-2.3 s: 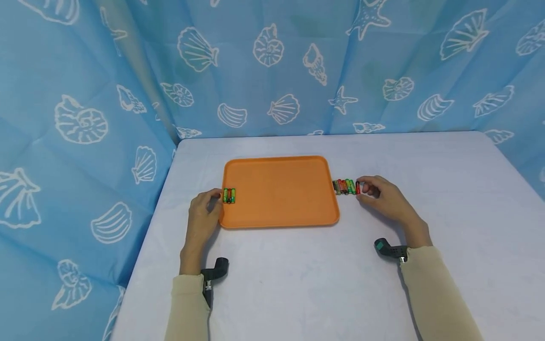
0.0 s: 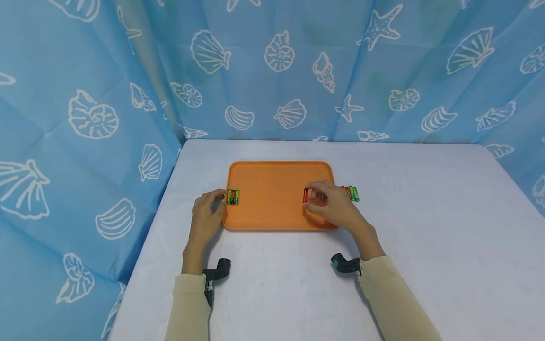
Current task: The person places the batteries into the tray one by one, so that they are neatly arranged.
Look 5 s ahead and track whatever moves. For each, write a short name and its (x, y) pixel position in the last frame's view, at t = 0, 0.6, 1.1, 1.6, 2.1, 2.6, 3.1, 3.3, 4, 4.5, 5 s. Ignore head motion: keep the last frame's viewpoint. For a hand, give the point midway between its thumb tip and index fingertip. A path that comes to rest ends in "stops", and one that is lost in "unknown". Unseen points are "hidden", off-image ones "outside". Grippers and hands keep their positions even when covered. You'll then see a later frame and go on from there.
red battery: (306, 195) (285, 198) (269, 198) (256, 198) (245, 198) stops
right hand: (308, 196) (289, 198) (273, 198) (261, 199) (250, 200) (247, 198) (246, 197) (248, 195) (277, 198) (301, 200) (321, 197)

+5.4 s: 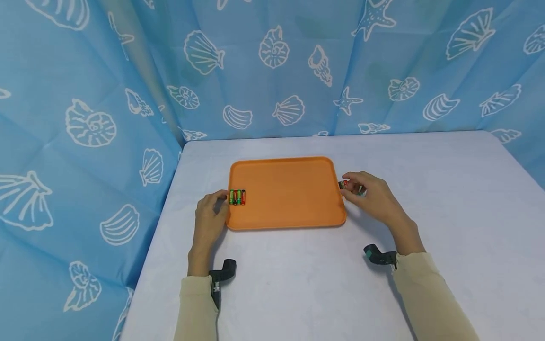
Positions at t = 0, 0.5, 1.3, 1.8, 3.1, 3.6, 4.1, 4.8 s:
green battery: (358, 187) (358, 187) (360, 186) (359, 187) (354, 184) (340, 183) (320, 186) (293, 190)
right hand: (343, 185) (359, 186) (360, 188) (360, 188) (356, 184) (341, 185) (322, 186) (296, 191)

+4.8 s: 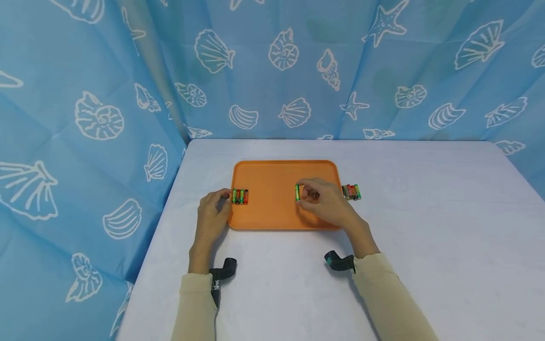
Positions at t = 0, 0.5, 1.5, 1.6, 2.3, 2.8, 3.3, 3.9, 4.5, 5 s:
green battery: (297, 192) (283, 194) (255, 197) (253, 197) stops
right hand: (300, 193) (286, 195) (259, 198) (257, 198) (253, 197) (264, 195) (287, 197) (313, 193) (353, 179) (361, 188)

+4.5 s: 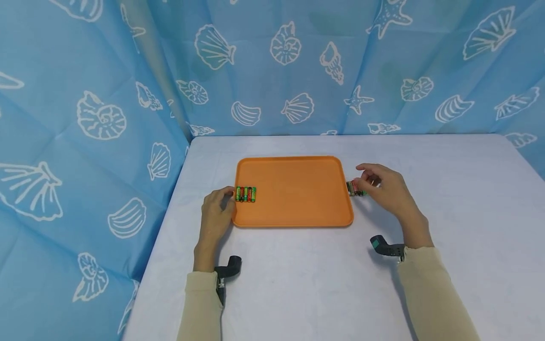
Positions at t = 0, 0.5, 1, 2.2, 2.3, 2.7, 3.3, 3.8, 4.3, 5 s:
green battery: (362, 187) (362, 187) (364, 186) (365, 186) (365, 186) (357, 187) (338, 190) (319, 195) (292, 197) (263, 200)
right hand: (358, 176) (365, 184) (363, 188) (366, 187) (365, 187) (358, 188) (339, 190) (321, 194) (294, 196) (265, 200)

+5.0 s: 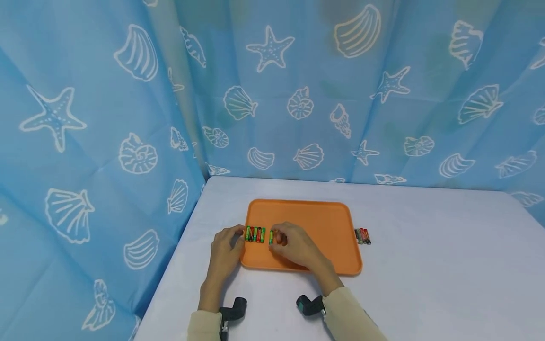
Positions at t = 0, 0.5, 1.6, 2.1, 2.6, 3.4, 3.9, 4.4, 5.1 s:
orange-red and black battery: (367, 237) (367, 237) hidden hidden (366, 234) (371, 234) (347, 229) (325, 233) (295, 238)
right hand: (274, 237) (270, 235) (324, 232) (351, 227) (366, 233) (370, 234) (349, 228) (328, 232) (299, 238)

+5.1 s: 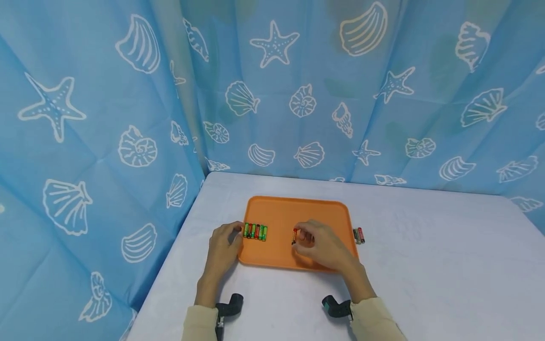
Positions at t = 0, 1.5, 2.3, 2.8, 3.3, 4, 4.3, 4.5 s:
right hand: (297, 236) (281, 230) (318, 226) (346, 226) (362, 228) (364, 232) (367, 232) (362, 229)

